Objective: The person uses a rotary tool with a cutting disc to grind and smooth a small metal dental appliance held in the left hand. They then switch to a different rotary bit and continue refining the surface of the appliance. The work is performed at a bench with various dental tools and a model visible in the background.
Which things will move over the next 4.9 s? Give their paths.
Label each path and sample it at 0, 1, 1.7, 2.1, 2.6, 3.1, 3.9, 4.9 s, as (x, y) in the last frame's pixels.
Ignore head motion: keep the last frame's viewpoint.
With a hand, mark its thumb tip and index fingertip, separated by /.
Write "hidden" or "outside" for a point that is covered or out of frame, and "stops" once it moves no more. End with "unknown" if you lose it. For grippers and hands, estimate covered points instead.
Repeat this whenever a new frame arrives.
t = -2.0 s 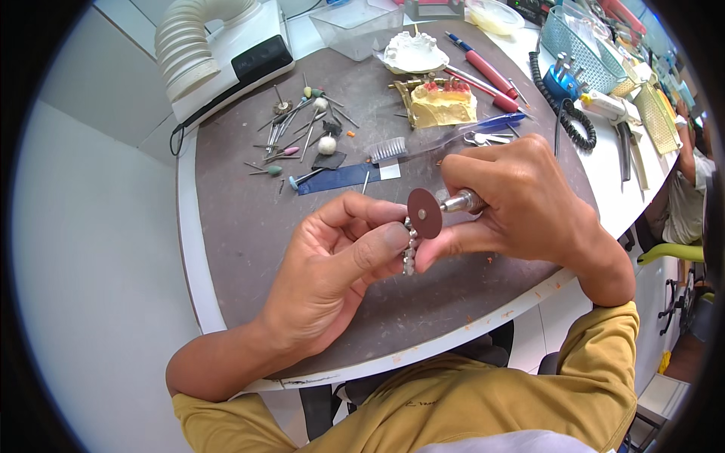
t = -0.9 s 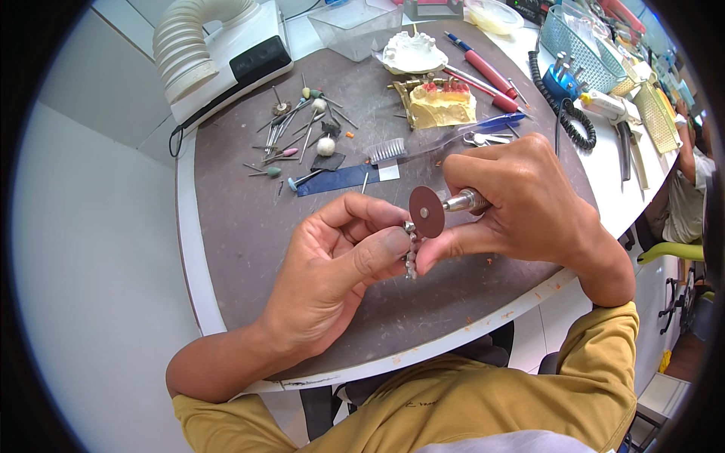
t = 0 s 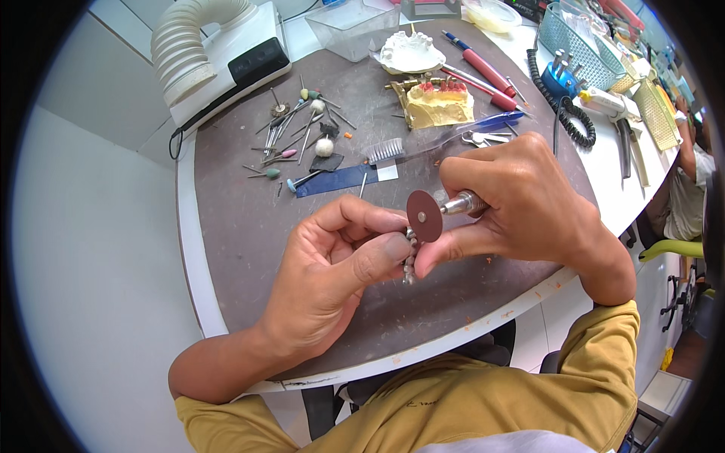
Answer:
metal dental bridge: (410, 255) (406, 249) (405, 245) (406, 246) (406, 245) (405, 248) (406, 248) (401, 242)
left hand: (395, 247)/(386, 221) (382, 231)/(386, 214) (383, 227)/(388, 208) (382, 232)/(384, 209) (385, 233)/(390, 209) (384, 237)/(390, 209) (388, 236)/(394, 208) (383, 213)/(397, 210)

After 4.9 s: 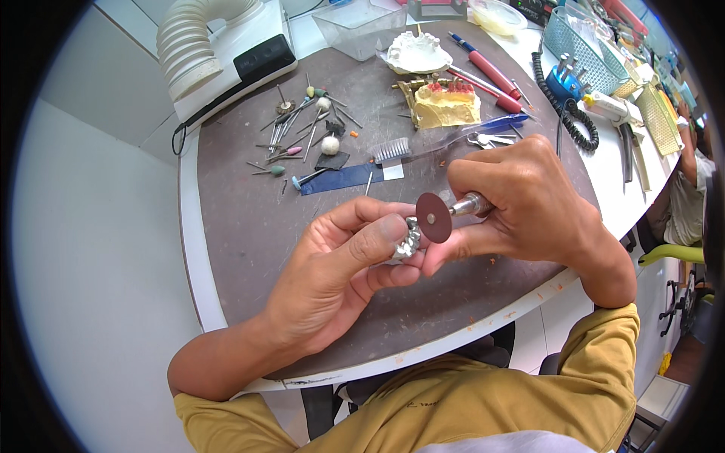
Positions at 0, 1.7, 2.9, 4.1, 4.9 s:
rotary handpiece with cutting disc: (472, 204) (468, 204) (470, 203) (500, 206) (493, 250)
metal dental bridge: (408, 241) (410, 247) (413, 249) (417, 210) (363, 352)
left hand: (390, 212)/(404, 209) (395, 222)/(408, 204) (397, 227)/(410, 208) (394, 215)/(396, 194) (380, 349)/(340, 352)
right hand: (438, 265)/(482, 203) (435, 259)/(481, 200) (437, 256)/(481, 199) (453, 204)/(439, 181) (432, 334)/(494, 248)

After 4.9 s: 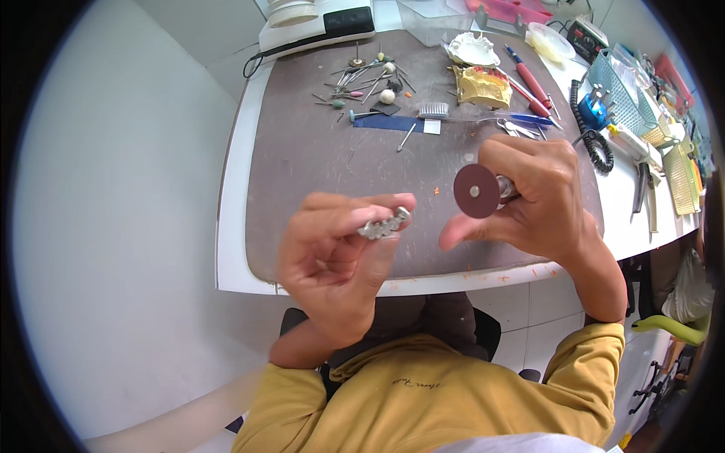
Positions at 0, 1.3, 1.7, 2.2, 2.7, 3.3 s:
rotary handpiece with cutting disc: (504, 188) (479, 216) (477, 215) (484, 207) (476, 213) (472, 213)
metal dental bridge: (384, 225) (419, 244) (419, 245) (408, 229) (419, 222) (420, 222)
left hand: (397, 235)/(368, 212) (429, 252)/(403, 239) (430, 252)/(400, 244) (413, 241)/(388, 214) (414, 241)/(401, 215) (420, 242)/(403, 217)
right hand: (440, 252)/(506, 191) (442, 238)/(489, 208) (438, 241)/(488, 208) (435, 245)/(498, 202) (429, 252)/(492, 207) (427, 248)/(487, 207)

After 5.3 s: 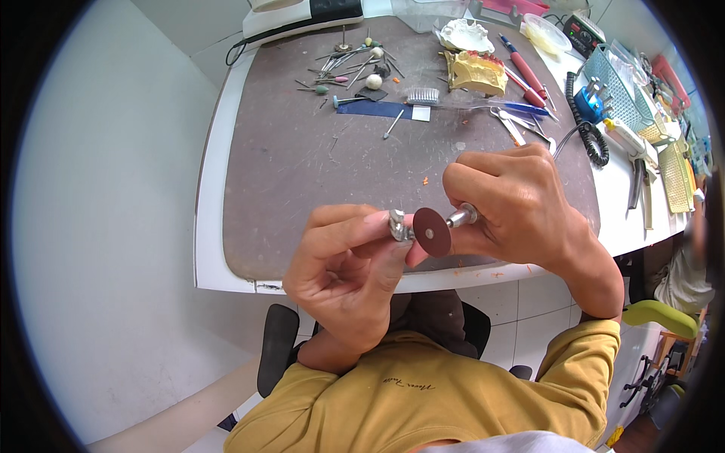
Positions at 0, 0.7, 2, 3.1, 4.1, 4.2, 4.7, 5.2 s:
metal dental bridge: (400, 226) (397, 226) (400, 231) (399, 241) (390, 244) (391, 244) stops
left hand: (401, 245)/(369, 217) (400, 244)/(370, 217) (404, 246)/(373, 215) (404, 245)/(374, 231) (402, 246)/(359, 233) (402, 246)/(362, 234) stops
right hand: (417, 253)/(483, 207) (416, 249)/(482, 205) (426, 243)/(473, 201) stops

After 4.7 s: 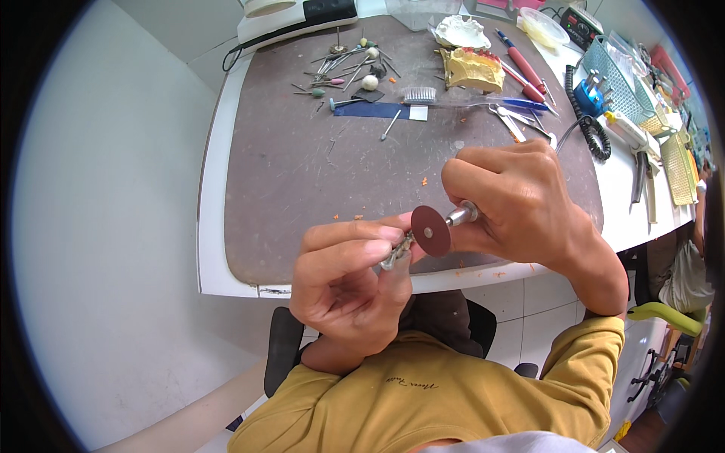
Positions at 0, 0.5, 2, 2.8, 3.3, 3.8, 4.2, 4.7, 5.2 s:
metal dental bridge: (398, 250) (397, 247) (397, 245) (399, 241) (401, 241) (395, 242) (393, 249) (380, 246) (385, 248)
left hand: (405, 250)/(369, 243) (405, 250)/(366, 240) (406, 247)/(375, 233) (406, 247)/(376, 230) (408, 250)/(375, 232) (405, 246)/(368, 231) (402, 247)/(361, 238) (397, 252)/(352, 236) (399, 248)/(358, 234)

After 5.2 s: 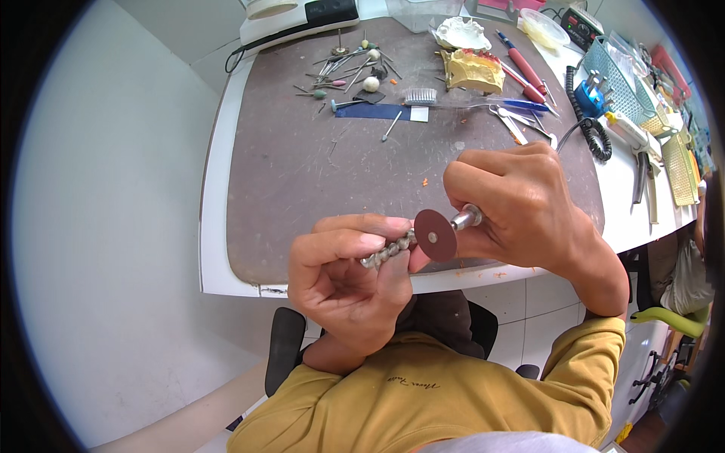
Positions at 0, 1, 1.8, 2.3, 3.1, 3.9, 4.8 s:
left hand: (402, 250)/(362, 236) (406, 253)/(366, 225) (402, 257)/(369, 226) (401, 254)/(361, 228) (398, 255)/(364, 223) (402, 252)/(379, 218) (404, 252)/(375, 219)

